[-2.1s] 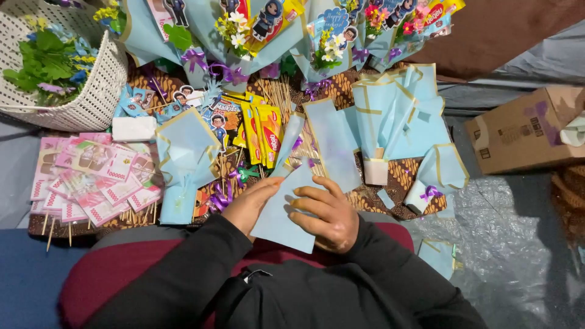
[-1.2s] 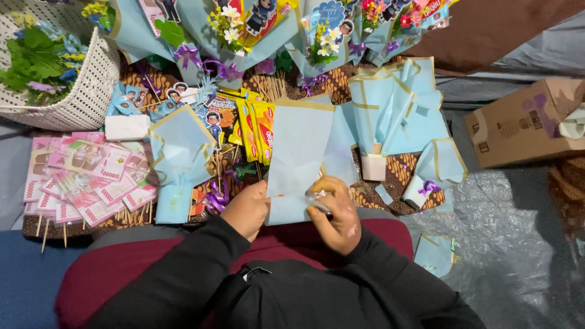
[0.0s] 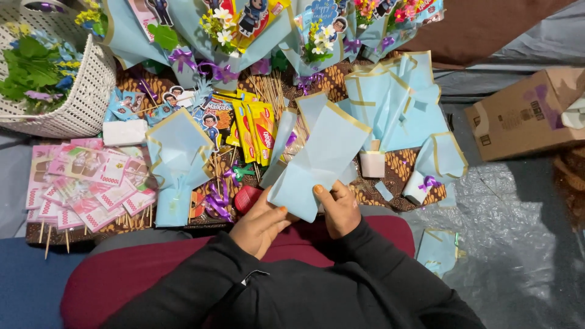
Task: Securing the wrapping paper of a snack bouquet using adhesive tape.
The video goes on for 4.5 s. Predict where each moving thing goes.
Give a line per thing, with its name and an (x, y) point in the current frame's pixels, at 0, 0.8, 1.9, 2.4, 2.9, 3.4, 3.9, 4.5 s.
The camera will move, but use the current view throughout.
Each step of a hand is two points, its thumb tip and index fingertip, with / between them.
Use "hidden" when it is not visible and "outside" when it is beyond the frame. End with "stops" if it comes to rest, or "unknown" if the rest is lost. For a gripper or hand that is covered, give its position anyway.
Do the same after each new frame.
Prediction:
light blue gold-edged wrapping sheet: (317, 164) (297, 214) (303, 212) (302, 213) (296, 190) (305, 203) (283, 156) (305, 161)
left hand: (288, 207)/(294, 182) (276, 213)/(285, 204) (262, 204)/(276, 198) (258, 207)/(274, 195) (229, 193)/(247, 179) (245, 202)/(257, 204) (244, 189)/(249, 180) (270, 190)/(272, 187)
right hand: (318, 186)/(316, 183) (289, 204)/(294, 197) (297, 197)/(291, 196) (303, 200)/(294, 197) (359, 177)/(345, 148) (352, 188)/(346, 186) (374, 161)/(349, 156) (289, 191)/(287, 180)

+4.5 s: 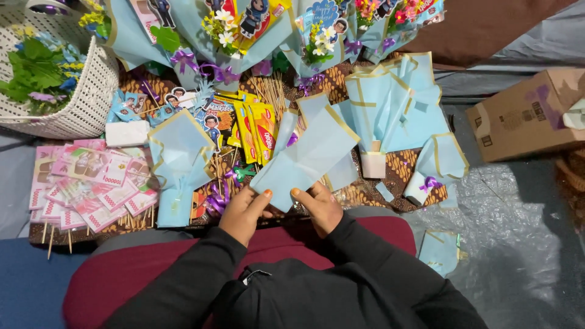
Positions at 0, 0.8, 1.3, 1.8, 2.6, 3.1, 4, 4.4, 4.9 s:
light blue gold-edged wrapping sheet: (306, 161) (368, 138) (353, 139) (372, 134) (336, 148) (325, 157) (328, 151) (326, 144) (318, 142)
foam block bouquet base with blue paper: (285, 135) (285, 135) (313, 146) (310, 147) (340, 158) (332, 161) (326, 155) (313, 152) (305, 150)
left hand: (271, 190)/(273, 187) (273, 182)/(263, 171) (284, 182)/(270, 177) (280, 183)/(270, 167) (298, 211)/(295, 160) (299, 214)/(300, 168) (305, 204)/(299, 187) (310, 194)/(283, 170) (298, 188)/(273, 169)
right hand: (291, 191)/(288, 180) (349, 163)/(353, 154) (342, 168)/(345, 162) (353, 161)/(358, 151) (322, 176)/(325, 181) (314, 184)/(314, 187) (317, 180)/(308, 174) (319, 185)/(306, 163) (311, 190)/(309, 166)

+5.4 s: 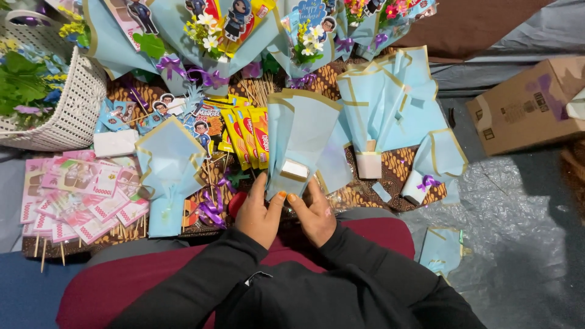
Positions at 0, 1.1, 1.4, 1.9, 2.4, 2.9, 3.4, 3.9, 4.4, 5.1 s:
light blue gold-edged wrapping sheet: (306, 142) (305, 157) (323, 146) (290, 167) (264, 169) (256, 172) (248, 173) (247, 172) (240, 170) (237, 180)
foam block bouquet base with blue paper: (285, 154) (287, 163) (256, 156) (235, 142) stops
left hand: (280, 193)/(262, 174) (277, 205)/(268, 170) (257, 190)/(244, 166) (278, 187)/(271, 171) (257, 187)/(255, 203) (257, 187)/(245, 201) (246, 186)/(232, 202) (251, 186)/(239, 203) (254, 163)/(238, 188) (253, 177)/(264, 167)
right hand: (289, 196)/(293, 165) (305, 179)/(301, 171) (319, 164)/(317, 161) (294, 183)/(294, 186) (286, 192)/(280, 193) (283, 202)/(277, 198) (281, 205)/(286, 211) (277, 198)/(281, 198) (281, 202)/(278, 181) (277, 208)/(270, 197)

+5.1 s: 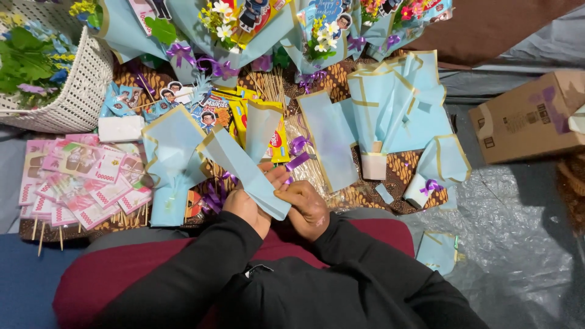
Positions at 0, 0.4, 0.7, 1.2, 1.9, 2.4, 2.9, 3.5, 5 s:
light blue gold-edged wrapping sheet: (245, 174) (252, 174) (245, 179) (252, 171) (241, 173) (264, 163) (284, 152) (282, 156) (266, 169)
left hand: (261, 172)/(272, 162) (259, 171)/(273, 162) (260, 168)/(274, 162) (224, 175)/(264, 154) (250, 166)/(268, 159) (249, 164)/(272, 161) (283, 188)/(278, 161) (270, 181)/(262, 167) (267, 173)/(258, 187)
right hand: (283, 204)/(277, 192) (290, 196)/(283, 186) (290, 198)/(283, 193) (292, 192)/(286, 185) (284, 206)/(277, 196) (294, 189)/(294, 190) (292, 192)/(294, 191) (284, 190)/(285, 191) (294, 185)/(295, 190)

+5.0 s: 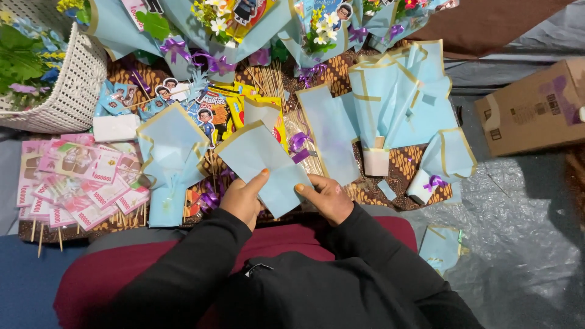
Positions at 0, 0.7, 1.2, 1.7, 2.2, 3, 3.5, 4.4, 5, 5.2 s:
light blue gold-edged wrapping sheet: (264, 168) (272, 173) (251, 173) (271, 180) (268, 176) (267, 173) (272, 177) (268, 167) (252, 161) (261, 165)
left hand: (265, 173)/(257, 187) (269, 174)/(267, 192) (254, 152)/(251, 172) (269, 176)/(262, 191) (280, 165)/(272, 183) (270, 175)/(259, 189) (280, 177)/(267, 193) (274, 195)/(272, 204) (267, 185)/(268, 186) (275, 177)/(274, 174)
right hand: (294, 185)/(294, 190) (307, 175)/(307, 188) (297, 202)/(291, 201) (292, 194)/(297, 194) (300, 192)/(305, 195) (301, 187)/(302, 191) (303, 184)/(306, 189) (301, 177)/(297, 173) (287, 189)/(286, 181) (290, 188)/(291, 177)

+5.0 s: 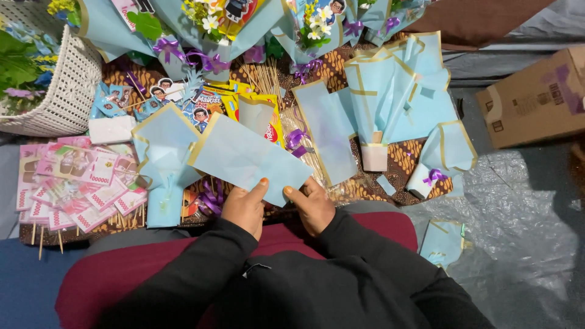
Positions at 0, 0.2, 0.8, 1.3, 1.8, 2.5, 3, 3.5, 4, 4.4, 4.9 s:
light blue gold-edged wrapping sheet: (249, 160) (257, 163) (260, 165) (265, 164) (248, 177) (252, 177) (243, 174) (244, 173) (241, 171) (243, 175) (257, 163)
left hand: (265, 183)/(266, 184) (272, 175)/(271, 172) (263, 168)/(257, 157) (230, 181)/(252, 192) (269, 169)/(267, 170) (237, 174)/(276, 162) (260, 173)/(273, 168) (262, 174)/(276, 170) (258, 173)/(275, 169) (263, 175)/(281, 172) (277, 180)/(272, 187)
right hand: (284, 187)/(283, 179) (287, 186)/(288, 175) (299, 183)/(298, 168) (304, 180)/(302, 171) (290, 193)/(282, 177) (295, 191)/(284, 182) (285, 201)/(279, 188) (288, 189)/(293, 195) (280, 196)/(288, 196) (284, 192)/(290, 196) (285, 188)/(291, 195)

